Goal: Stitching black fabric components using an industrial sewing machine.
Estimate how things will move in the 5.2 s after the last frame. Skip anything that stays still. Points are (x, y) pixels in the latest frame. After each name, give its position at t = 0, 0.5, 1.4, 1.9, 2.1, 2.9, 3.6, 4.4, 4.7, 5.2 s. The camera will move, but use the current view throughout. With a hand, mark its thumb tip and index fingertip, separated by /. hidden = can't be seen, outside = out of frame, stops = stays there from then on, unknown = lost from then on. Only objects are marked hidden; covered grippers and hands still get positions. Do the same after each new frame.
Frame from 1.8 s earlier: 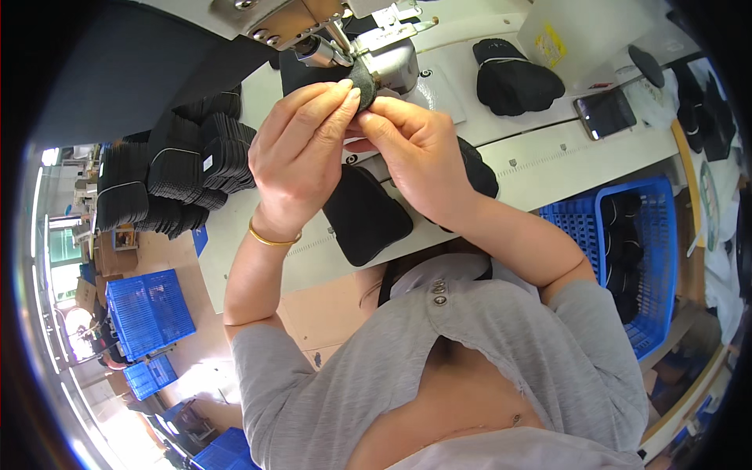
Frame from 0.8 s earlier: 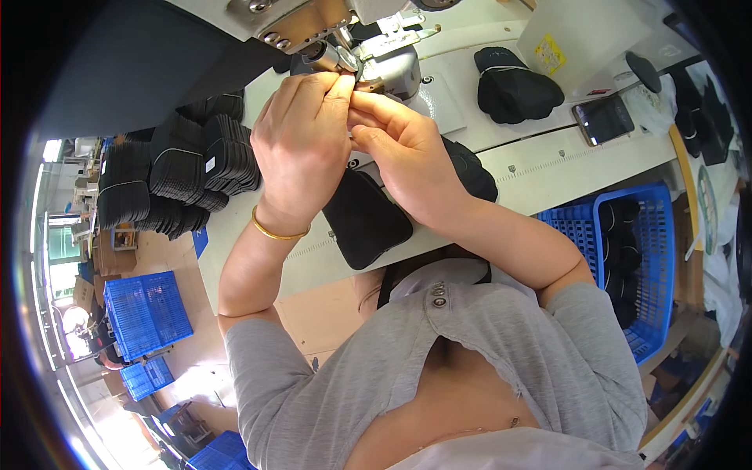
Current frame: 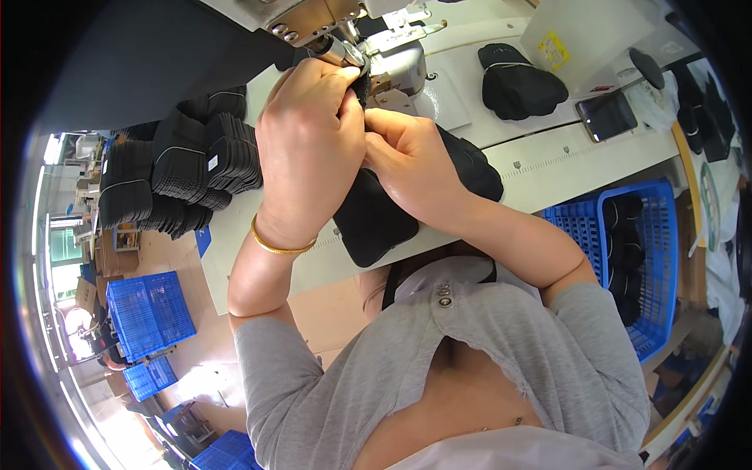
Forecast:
black layered fabric piece: (350, 85) (369, 102) (341, 92) (341, 86) (336, 86) (308, 68) (314, 63) (326, 73) (335, 88) (333, 100)
left hand: (345, 91)/(350, 80) (357, 125)/(367, 95) (375, 127)/(382, 93) (359, 108)/(370, 80) (367, 123)/(381, 96) (335, 105)/(353, 79) (341, 96)/(356, 71) (316, 106)/(331, 71) (325, 128)/(346, 82) (367, 154)/(375, 113)
right hand: (356, 139)/(364, 154) (383, 122)/(389, 146) (400, 116)/(384, 129) (388, 97)/(370, 115) (388, 113)/(376, 132) (353, 111)/(329, 96) (356, 118)/(333, 92) (376, 119)/(351, 102) (366, 123)/(347, 103) (373, 136)/(360, 145)

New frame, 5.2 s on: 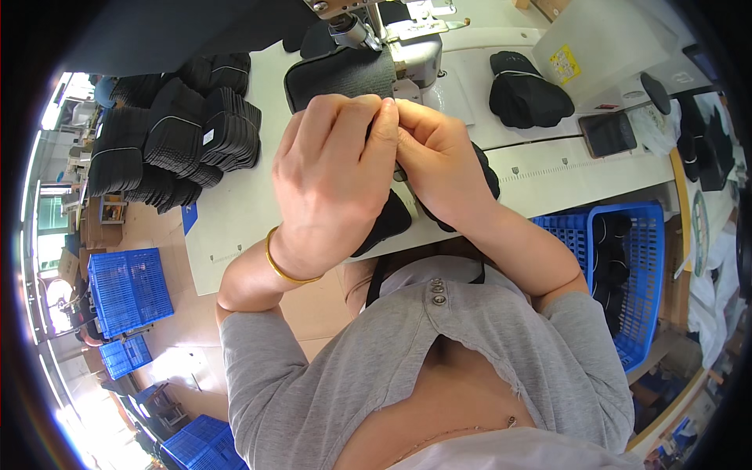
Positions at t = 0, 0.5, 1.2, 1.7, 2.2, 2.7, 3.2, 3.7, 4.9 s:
black layered fabric piece: (343, 82) (337, 58) (353, 95) (320, 44) (320, 44) (320, 44) (320, 44) hidden hidden
black fabric panel: (388, 221) (388, 221) (388, 221) (388, 221) (375, 196) (371, 152) (367, 144) (343, 89) (374, 65)
black fabric lining piece: hidden hidden (430, 166) (430, 166) (446, 141) (361, 101) (366, 121) hidden hidden
left hand: (371, 141)/(386, 100) (355, 99)/(378, 69) (302, 69)/(314, 58) (348, 163)/(307, 145) (379, 185)/(351, 156) (331, 137)/(319, 110) (331, 137)/(316, 109) (331, 72)/(326, 57) (332, 105)/(341, 68)
right hand: (378, 124)/(364, 131) (379, 102)/(370, 116) (426, 158)/(453, 120) (434, 163)/(451, 133) (479, 132)/(484, 122) (420, 176)/(417, 162) (419, 168)/(427, 163) (404, 115)/(389, 126) (386, 95)/(379, 109)

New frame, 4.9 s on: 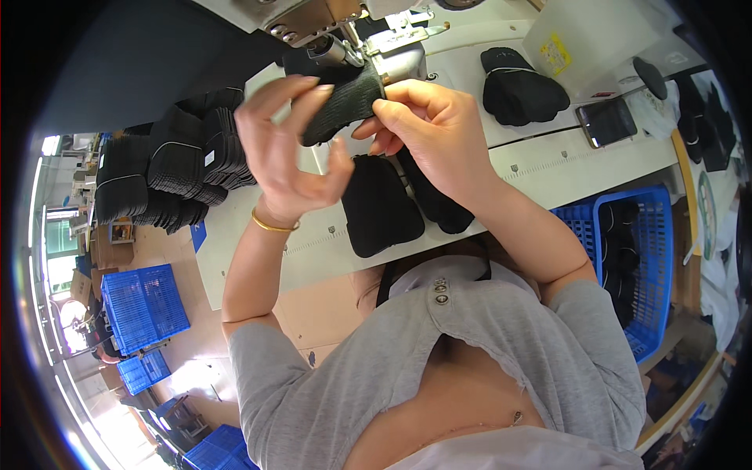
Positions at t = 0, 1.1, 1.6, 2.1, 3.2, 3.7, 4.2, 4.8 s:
black fabric panel: (341, 96) (334, 75) (314, 65) (331, 65) (366, 106) (344, 100) (337, 89) (335, 85)
left hand: (322, 121)/(324, 86) (333, 108)/(353, 85) (340, 105)/(353, 70) (344, 95)/(342, 93) (357, 115)/(362, 95) (371, 142)/(379, 108) (364, 114)/(381, 86) (362, 119)/(376, 92)
right hand: (374, 106)/(369, 121) (356, 136)/(329, 96) (354, 128)/(331, 91) (355, 123)/(337, 120) (381, 125)/(365, 139) (395, 139)/(377, 141) (392, 112)/(372, 123) (386, 107)/(361, 110)

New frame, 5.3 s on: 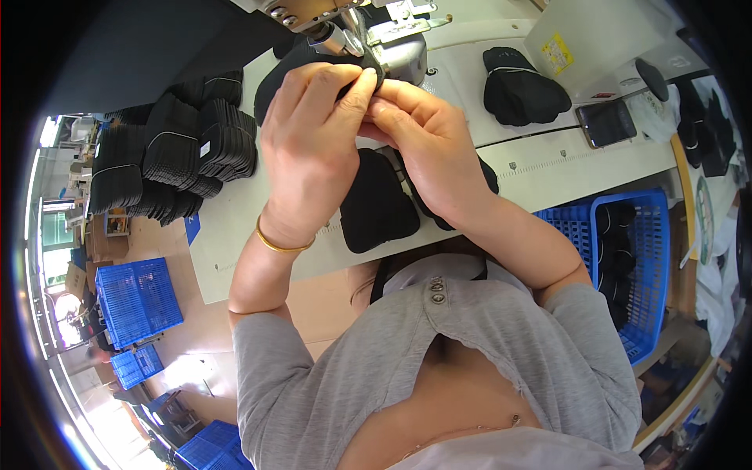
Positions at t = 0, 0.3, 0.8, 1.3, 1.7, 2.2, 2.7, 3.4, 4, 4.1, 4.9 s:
black fabric panel: (308, 63) (315, 52) (316, 50) (311, 49) (318, 50) (333, 82) (323, 81) (341, 103) (318, 49) (328, 39) hidden
left hand: (354, 106)/(366, 74) (331, 100)/(357, 64) (339, 91)/(352, 62) (345, 86)/(354, 61) (347, 86)/(358, 72) (322, 129)/(344, 86) (359, 136)/(368, 97) (292, 106)/(260, 75) (311, 48)/(312, 50) (324, 30)/(326, 31) (378, 28)/(384, 26)
right hand: (374, 103)/(345, 95) (354, 107)/(333, 75) (348, 115)/(332, 76) (364, 104)/(339, 81) (374, 110)/(349, 86) (372, 112)/(348, 92) (376, 117)/(360, 123) (394, 100)/(384, 100) (424, 157)/(446, 124) stops

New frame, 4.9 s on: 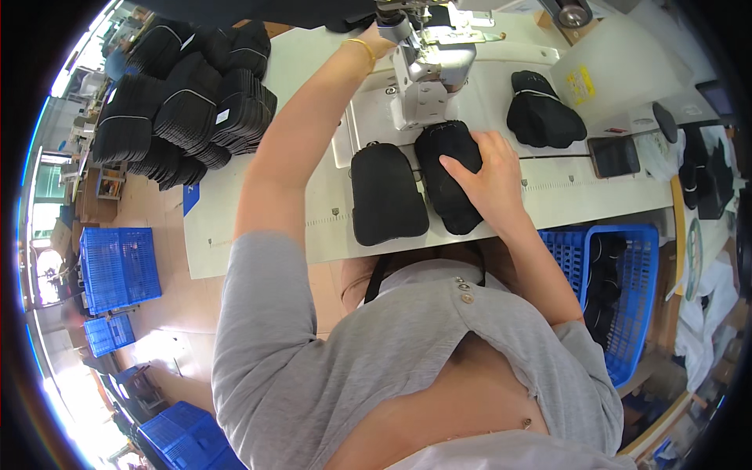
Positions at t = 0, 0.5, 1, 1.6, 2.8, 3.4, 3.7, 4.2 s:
black fabric panel: (388, 194) (388, 194) (402, 200) (379, 162) (375, 93) (377, 74) (373, 71) (390, 70)
black fabric lining piece: (449, 176) (449, 176) (453, 165) (401, 117) hidden hidden hidden hidden
left hand: (416, 32)/(421, 32) (399, 47)/(392, 33) (407, 181)/(380, 142) (376, 138)/(365, 112) (360, 53)/(359, 37) (355, 23)/(354, 23) (353, 15)/(354, 12) (351, 59)/(344, 24)
right hand: (445, 161)/(469, 135) (453, 161)/(476, 137) (480, 142)/(483, 135) (441, 165)/(432, 166) (434, 120)/(418, 120) (434, 89)/(416, 92) (425, 88)/(409, 91) (424, 93)/(409, 94)

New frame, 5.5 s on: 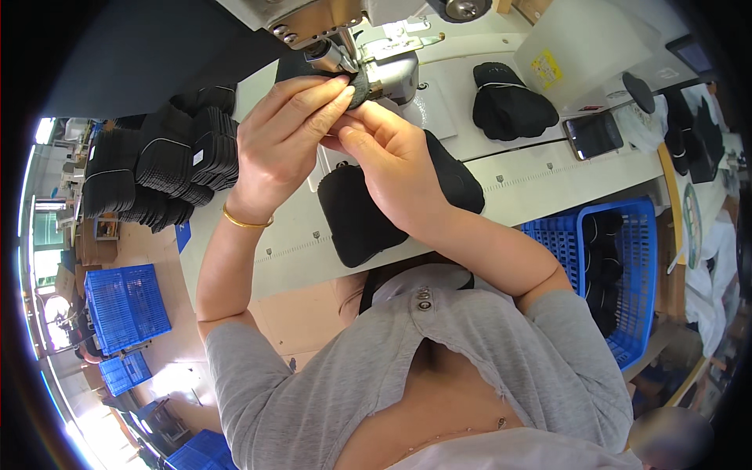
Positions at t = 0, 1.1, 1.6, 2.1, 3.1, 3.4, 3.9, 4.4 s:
black fabric panel: (323, 70) (333, 70) (356, 94) (360, 105) (331, 91) (327, 91) (317, 92) (294, 75)
left hand: (323, 118)/(345, 87) (341, 100)/(342, 93) (342, 83)/(345, 74) (351, 102)/(353, 90) (346, 119)/(371, 90) (334, 110)/(357, 83) (341, 123)/(354, 98) (327, 109)/(345, 89)
right hand: (340, 126)/(318, 109) (345, 122)/(326, 109) (341, 135)/(347, 151) (365, 121)/(352, 143) (390, 111)/(365, 117) (372, 105)/(348, 103) (371, 112)/(346, 112) (363, 119)/(338, 93)

